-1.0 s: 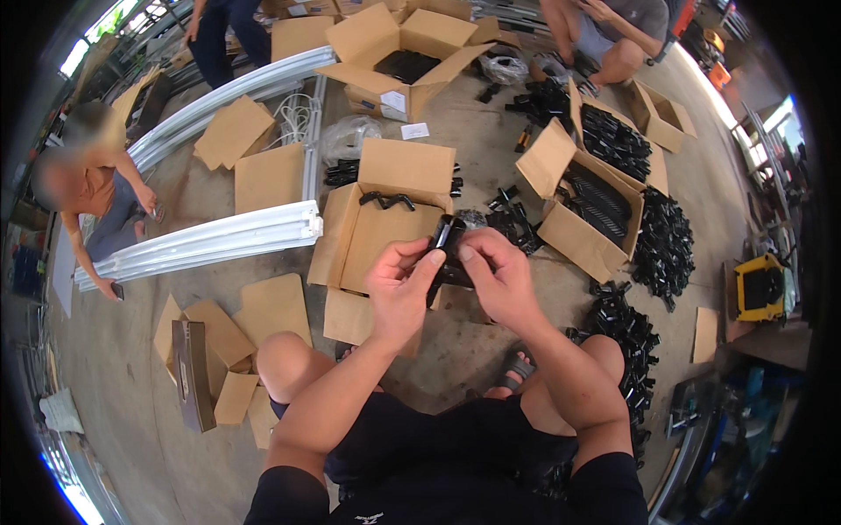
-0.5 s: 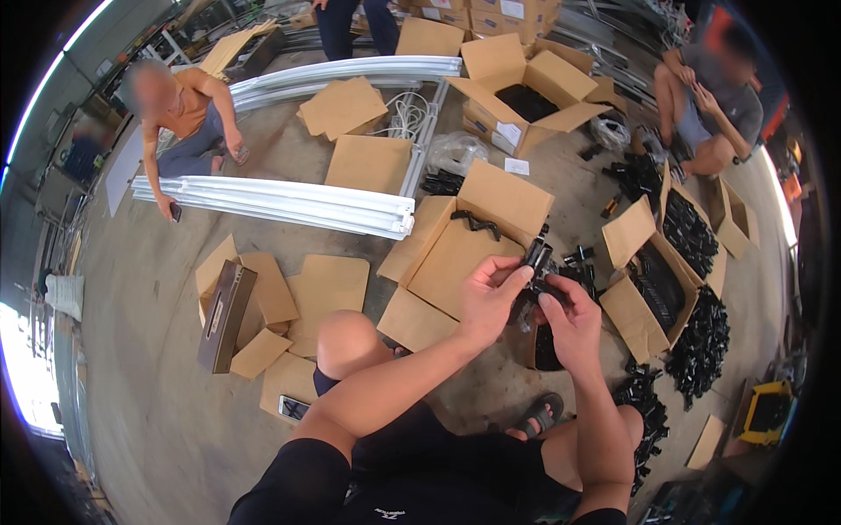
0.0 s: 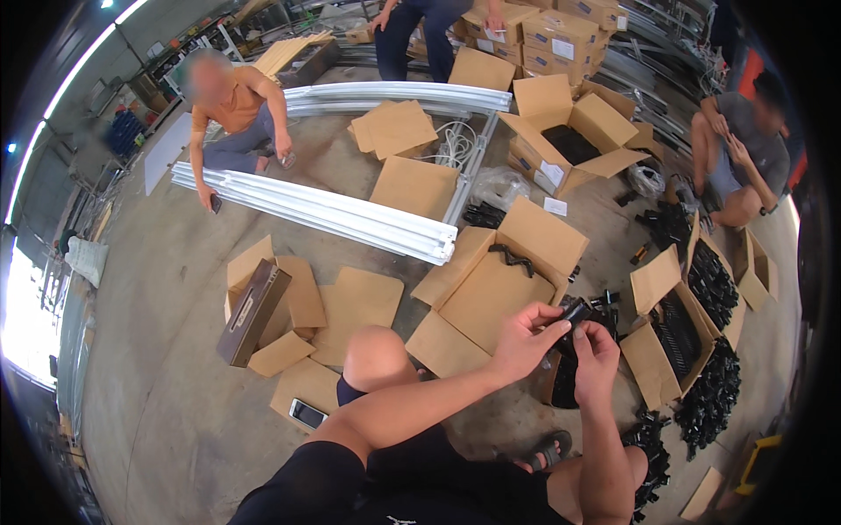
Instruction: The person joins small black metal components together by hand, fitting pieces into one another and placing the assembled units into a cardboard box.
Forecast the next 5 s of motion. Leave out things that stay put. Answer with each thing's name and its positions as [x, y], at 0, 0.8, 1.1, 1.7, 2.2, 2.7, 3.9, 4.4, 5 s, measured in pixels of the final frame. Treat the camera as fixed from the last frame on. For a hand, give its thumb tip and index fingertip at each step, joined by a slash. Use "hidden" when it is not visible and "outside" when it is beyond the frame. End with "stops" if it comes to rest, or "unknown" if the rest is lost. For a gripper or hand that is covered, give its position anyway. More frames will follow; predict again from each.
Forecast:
black metal pipe joint: [572, 323] [564, 312] [608, 307] [622, 490] hidden hidden hidden hidden hidden
left hand: [564, 324]/[562, 315] [563, 311]/[561, 303] [561, 295]/[560, 288] [544, 306]/[551, 304] [490, 254]/[490, 261] [457, 250]/[470, 253] [551, 356]/[573, 343] [539, 352]/[555, 354] [548, 368]/[570, 357]
right hand: [577, 331]/[576, 329] [573, 336]/[577, 319] [607, 321]/[614, 309] [618, 498]/[623, 499] outside [694, 391]/[695, 386] [566, 348]/[551, 333] [550, 363]/[537, 349] [562, 358]/[547, 350]

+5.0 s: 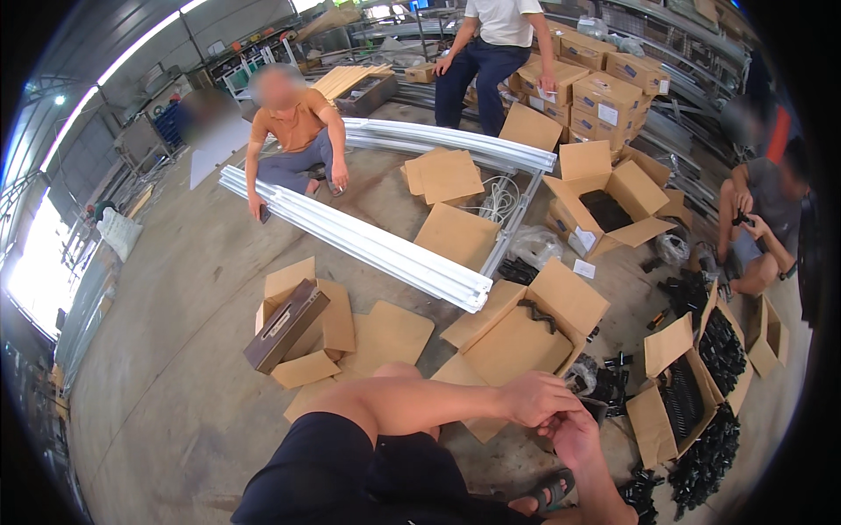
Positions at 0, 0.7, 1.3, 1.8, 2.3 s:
left hand: [556, 414]/[577, 406] [558, 418]/[577, 409] [551, 412]/[575, 410] [551, 411]/[573, 408] [555, 367]/[562, 365]
right hand: [570, 407]/[557, 399] [571, 414]/[558, 402] [557, 409]/[547, 407] [559, 411]/[548, 411] [542, 418]/[524, 418]

